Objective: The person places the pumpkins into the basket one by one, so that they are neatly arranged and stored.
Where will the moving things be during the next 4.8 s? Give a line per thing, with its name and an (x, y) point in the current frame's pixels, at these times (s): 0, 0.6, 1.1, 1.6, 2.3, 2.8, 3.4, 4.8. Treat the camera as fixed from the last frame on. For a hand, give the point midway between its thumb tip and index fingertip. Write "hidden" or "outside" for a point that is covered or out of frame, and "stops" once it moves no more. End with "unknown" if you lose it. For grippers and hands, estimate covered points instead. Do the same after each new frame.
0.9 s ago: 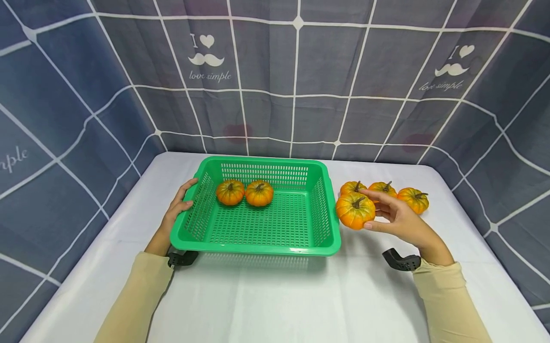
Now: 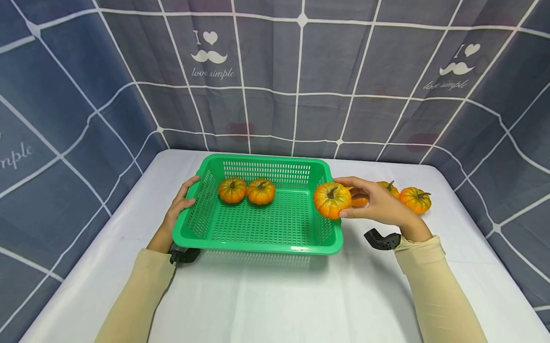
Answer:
small orange pumpkin: (332, 200) (318, 191) (305, 187) (297, 186) (290, 193) stops
right hand: (337, 199) (320, 190) (309, 185) (298, 185) (291, 190) (290, 191) (290, 187) (357, 177)

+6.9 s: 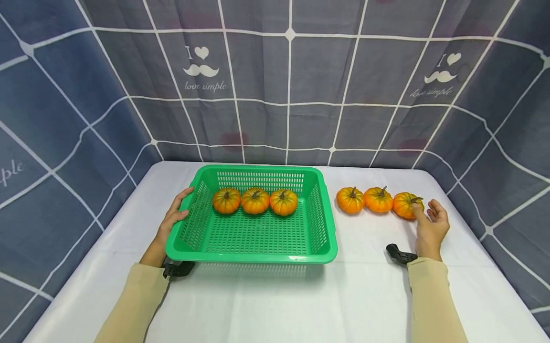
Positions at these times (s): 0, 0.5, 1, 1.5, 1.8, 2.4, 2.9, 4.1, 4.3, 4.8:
small orange pumpkin: (407, 206) (408, 206) (410, 207) (415, 205) (415, 202) (408, 192) (396, 187) (360, 187) (356, 189) (343, 197)
right hand: (426, 202) (418, 206) (419, 206) (424, 205) (424, 201) (416, 192) (403, 186) (365, 186) (361, 187) (347, 195)

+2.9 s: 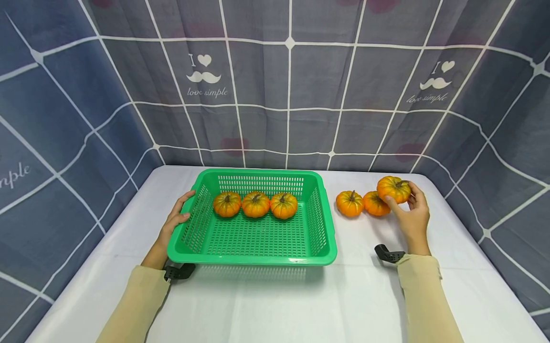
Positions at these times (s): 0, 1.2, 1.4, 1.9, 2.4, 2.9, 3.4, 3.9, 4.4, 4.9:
small orange pumpkin: (394, 190) (358, 189) (355, 191) (341, 199) (323, 207) (298, 207) (276, 211) (258, 211) (245, 213) (237, 220)
right hand: (401, 189) (364, 189) (359, 190) (345, 197) (326, 207) (301, 206) (278, 208) (259, 209) (245, 212) (235, 218)

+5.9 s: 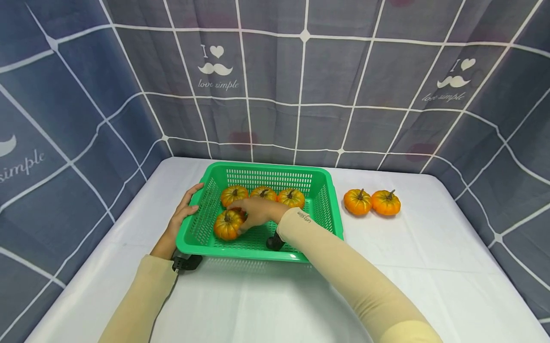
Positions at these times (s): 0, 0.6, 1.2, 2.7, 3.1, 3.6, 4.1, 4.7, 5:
right hand: (228, 221) (225, 218) (233, 218) (269, 186) (288, 180) (310, 178) (335, 179) (367, 178) (387, 179)

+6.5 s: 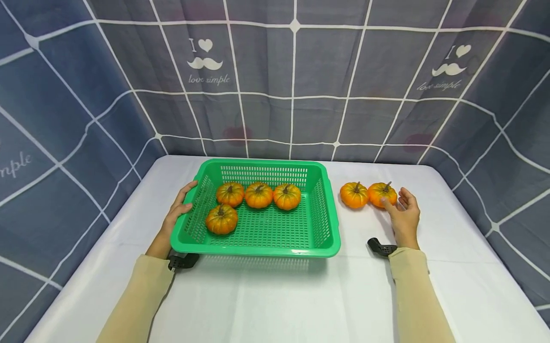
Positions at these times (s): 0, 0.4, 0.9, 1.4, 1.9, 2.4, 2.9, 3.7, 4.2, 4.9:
small orange pumpkin: (382, 195) (383, 196) (384, 196) (389, 190) (390, 180) (381, 175) (372, 174) (351, 180) (339, 187) (308, 196)
right hand: (395, 194) (389, 198) (391, 197) (396, 192) (396, 184) (388, 178) (378, 176) (357, 182) (346, 189) (314, 197)

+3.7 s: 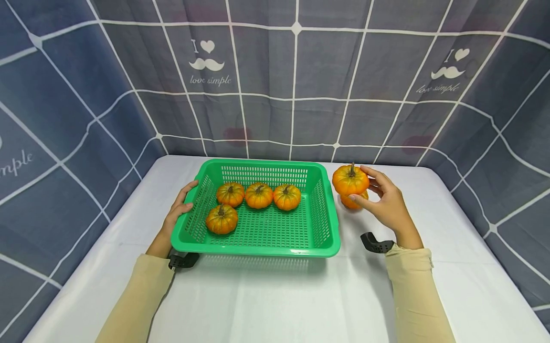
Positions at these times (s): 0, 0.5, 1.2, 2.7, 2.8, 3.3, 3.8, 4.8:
small orange pumpkin: (351, 181) (339, 188) (309, 197) (271, 216) (269, 217) (262, 221) (252, 221) (252, 222)
right hand: (356, 183) (345, 190) (314, 197) (270, 215) (268, 216) (261, 219) (256, 219) (258, 205)

